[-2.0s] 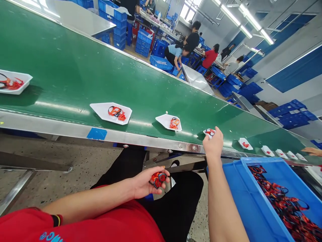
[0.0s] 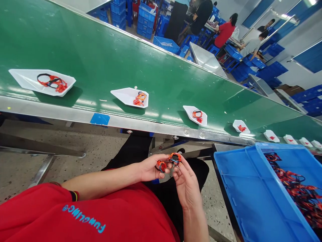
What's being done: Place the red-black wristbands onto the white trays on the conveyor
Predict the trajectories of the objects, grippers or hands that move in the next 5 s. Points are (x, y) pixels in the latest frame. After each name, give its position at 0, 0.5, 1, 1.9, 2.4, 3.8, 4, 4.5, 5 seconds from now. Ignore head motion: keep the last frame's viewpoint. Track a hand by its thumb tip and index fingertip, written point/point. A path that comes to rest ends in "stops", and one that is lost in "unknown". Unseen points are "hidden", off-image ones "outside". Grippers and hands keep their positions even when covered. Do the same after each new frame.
red-black wristband: (175, 159) (210, 125) (211, 123) (214, 120) stops
red-black wristband: (160, 166) (160, 163) (159, 159) (176, 160) (179, 161) (177, 160) (175, 159) (172, 160) (217, 123)
left hand: (170, 156)/(173, 162) (166, 152)/(170, 156) (165, 150)/(168, 154) (164, 146)/(176, 153) (165, 147)/(177, 154) (172, 156)/(173, 156) (171, 156)/(173, 157) (171, 156)/(174, 158) (166, 149)/(169, 157)
right hand: (179, 163)/(180, 155) (209, 132)/(210, 126) unknown

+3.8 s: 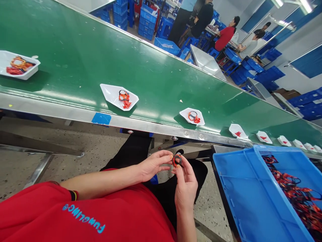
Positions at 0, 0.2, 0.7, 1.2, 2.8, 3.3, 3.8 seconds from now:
red-black wristband: (177, 160) (175, 160) (173, 160) (217, 125) (220, 113) stops
left hand: (172, 157)/(173, 156) (171, 156)/(173, 158) (171, 157)/(174, 158) (166, 150)/(168, 157) (169, 159)/(168, 165) stops
right hand: (178, 166)/(181, 157) (175, 167)/(181, 156) (179, 167)/(180, 158) (212, 126)/(217, 119) (249, 173)/(245, 166) unknown

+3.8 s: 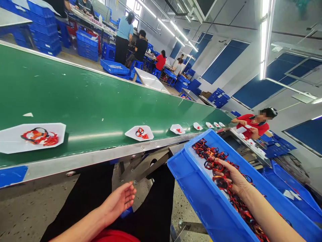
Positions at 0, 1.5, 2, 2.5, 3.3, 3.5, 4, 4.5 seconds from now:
bunch of red-black wristbands: (220, 171) (123, 212) (125, 220) (127, 227) (126, 208) (124, 201) (118, 190) (123, 193)
red-black wristband: hidden hidden hidden hidden (153, 176) (148, 171) (120, 136) (120, 136)
left hand: (135, 183)/(133, 188) (133, 191)/(138, 193) unknown

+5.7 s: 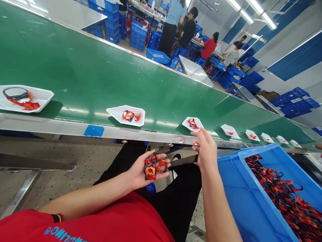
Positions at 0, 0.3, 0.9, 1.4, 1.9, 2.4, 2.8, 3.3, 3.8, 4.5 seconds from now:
bunch of red-black wristbands: (154, 167) (155, 168) (152, 171) (151, 171) (151, 174) (154, 180) (153, 182) (151, 179) (154, 177) (160, 178)
red-black wristband: (162, 166) (162, 166) (189, 169) (187, 162) (217, 122) stops
red-black wristband: hidden hidden hidden hidden hidden (160, 172) (196, 168) (200, 166) (198, 165) (187, 163)
left hand: (155, 151)/(164, 155) (157, 152)/(167, 156) (158, 156)/(163, 161) (158, 156)/(159, 166) (156, 154)/(160, 168) (164, 162)/(163, 174) (164, 163)/(165, 173) (159, 164)/(160, 169) (158, 164)/(159, 169) (163, 170)/(164, 169)
right hand: (198, 130)/(199, 127) (166, 173)/(166, 163) (193, 172)/(189, 175) (192, 167)/(187, 167) (213, 121)/(211, 121) (158, 180)/(159, 167) (204, 172)/(195, 165) (207, 168)/(199, 164) (204, 167)/(197, 162) (185, 167)/(205, 158)

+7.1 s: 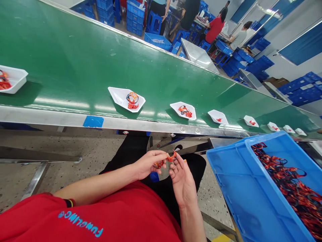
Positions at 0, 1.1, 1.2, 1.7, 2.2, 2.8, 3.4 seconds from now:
red-black wristband: (172, 157) (194, 126) (205, 116) (194, 112) stops
red-black wristband: (158, 163) (157, 160) (157, 160) (158, 158) (164, 158) (167, 160) (167, 161)
left hand: (168, 156)/(170, 159) (160, 147)/(166, 152) (160, 147)/(165, 152) (159, 145)/(166, 149) (159, 145)/(170, 150) (168, 155)/(172, 152) (166, 154)/(171, 159)
right hand: (184, 160)/(177, 154) (191, 137)/(194, 126) (197, 126)/(201, 115) (169, 162)/(171, 151) (168, 161)/(170, 153) (176, 159)/(171, 156) (176, 159)/(169, 162)

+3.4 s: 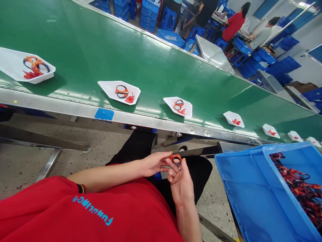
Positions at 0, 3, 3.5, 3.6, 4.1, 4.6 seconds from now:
red-black wristband: (176, 159) (310, 75) stops
bunch of red-black wristbands: hidden outside (202, 190) (194, 189) (169, 187) (168, 192)
right hand: (183, 159)/(175, 160) outside (210, 187)/(202, 181) unknown

